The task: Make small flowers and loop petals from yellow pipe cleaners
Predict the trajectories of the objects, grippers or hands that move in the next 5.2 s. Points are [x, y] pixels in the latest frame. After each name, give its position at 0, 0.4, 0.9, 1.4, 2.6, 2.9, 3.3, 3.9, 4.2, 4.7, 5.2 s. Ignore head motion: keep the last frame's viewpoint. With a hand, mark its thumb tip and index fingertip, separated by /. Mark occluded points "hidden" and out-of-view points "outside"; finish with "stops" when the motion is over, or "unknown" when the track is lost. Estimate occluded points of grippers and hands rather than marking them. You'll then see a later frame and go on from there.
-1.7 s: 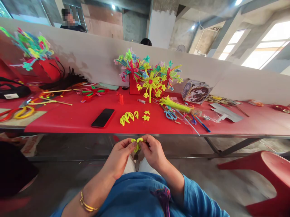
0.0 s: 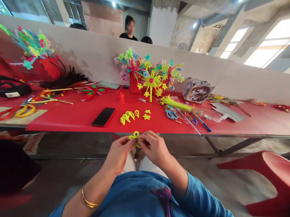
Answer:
small yellow pipe cleaner flower: [135, 138] [138, 139] [139, 139] [140, 141] [141, 144] [142, 144] [141, 141] [141, 141] [137, 139] [138, 144] [138, 140]
left hand: [138, 139]/[136, 141] [140, 142]/[139, 142] [141, 142]/[141, 143] [141, 144]/[143, 142] [139, 140]/[139, 143] [138, 142]/[138, 143] [142, 142]/[142, 145] [140, 144]/[141, 146] [138, 140]/[139, 142] [141, 144]/[143, 145] [142, 140]/[142, 141]
right hand: [141, 141]/[136, 140] [144, 141]/[141, 143] [144, 141]/[141, 144] [143, 141]/[143, 144] [142, 143]/[143, 146] [142, 140]/[143, 144] [142, 138]/[143, 142] [143, 138]/[143, 143] [142, 140]/[141, 142] [143, 145]/[143, 149] [142, 141]/[143, 146]

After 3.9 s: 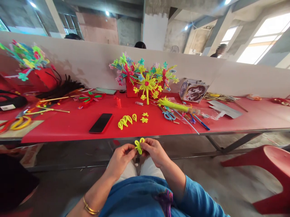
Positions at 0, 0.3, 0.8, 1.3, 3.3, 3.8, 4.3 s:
small yellow pipe cleaner flower: [139, 145] [135, 144] [136, 148] [136, 144] [143, 122] stops
long yellow pipe cleaner: hidden hidden hidden hidden hidden [172, 90] [176, 80]
right hand: [139, 142]/[141, 147] [139, 145]/[138, 147] [140, 149]/[140, 153] [140, 145]/[141, 150] [166, 100]/[167, 101] [173, 82]/[171, 85] [180, 75]/[179, 78]

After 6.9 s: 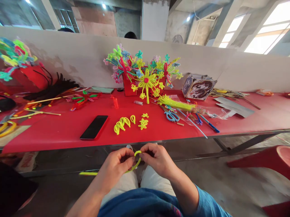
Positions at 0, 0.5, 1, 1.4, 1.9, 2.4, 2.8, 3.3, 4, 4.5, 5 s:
long yellow pipe cleaner: [135, 164] [136, 169] [135, 160] [137, 164] [135, 159] [134, 157] [136, 156] [137, 160] [133, 155] [133, 161] [133, 160]
left hand: [137, 158]/[136, 161] [140, 162]/[138, 164] [134, 152]/[134, 150] [135, 153]/[136, 151] [133, 158]/[134, 163] [134, 158]/[135, 162] [135, 155]/[136, 161] [136, 157]/[134, 167] [134, 154]/[134, 158] [138, 166]/[139, 168] [136, 163]/[136, 166]
right hand: [140, 154]/[139, 158] [139, 154]/[137, 157] [137, 152]/[136, 155] [137, 152]/[137, 158] [139, 158]/[139, 163] [139, 155]/[135, 159] [138, 157]/[135, 157] [139, 159]/[137, 161] [141, 156]/[136, 159] [141, 159]/[136, 161] [141, 160]/[138, 162]

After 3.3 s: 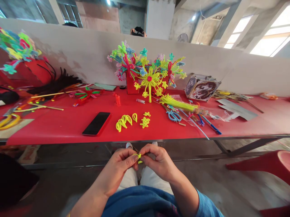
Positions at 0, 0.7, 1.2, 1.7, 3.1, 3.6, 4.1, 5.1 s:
long yellow pipe cleaner: [140, 157] [136, 152] [136, 159] [135, 158] [139, 159] [136, 153] [137, 159] [135, 154]
left hand: [139, 154]/[136, 165] [137, 152]/[137, 155] [140, 163]/[141, 166] [138, 161]/[138, 164] [142, 161]/[142, 166] [134, 158]/[136, 155] [139, 159]/[138, 162] [135, 152]/[136, 154]
right hand: [142, 157]/[140, 158] [144, 154]/[139, 156] [143, 157]/[139, 159] [144, 158]/[140, 159] [147, 158]/[145, 162] [138, 154]/[138, 156] [142, 158]/[139, 160] [139, 151]/[138, 156]

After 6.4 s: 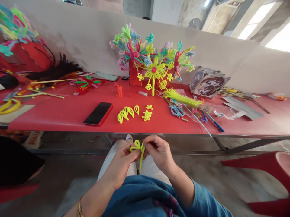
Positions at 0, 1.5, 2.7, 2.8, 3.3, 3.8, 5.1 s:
long yellow pipe cleaner: [140, 149] [140, 154] [140, 149] [138, 147] [136, 147] [135, 146] [137, 147]
left hand: [143, 149]/[142, 149] [140, 156]/[143, 156] [143, 151]/[145, 148] [139, 147]/[141, 145] [138, 149]/[138, 151] [135, 146]/[136, 146] [141, 148]/[141, 153]
right hand: [145, 144]/[143, 144] [147, 153]/[146, 158] [143, 145]/[144, 150] [143, 140]/[142, 147] [143, 154]/[141, 157] [142, 149]/[139, 152] [147, 147]/[144, 150]

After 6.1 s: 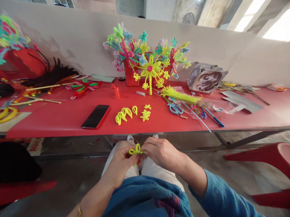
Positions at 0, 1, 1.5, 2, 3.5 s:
left hand: [141, 154]/[142, 157] [137, 154]/[138, 154] [135, 154]/[136, 153] [138, 152]/[138, 151] [138, 151]/[138, 154]
right hand: [145, 151]/[142, 153] [142, 152]/[142, 156] [140, 151]/[139, 151] stops

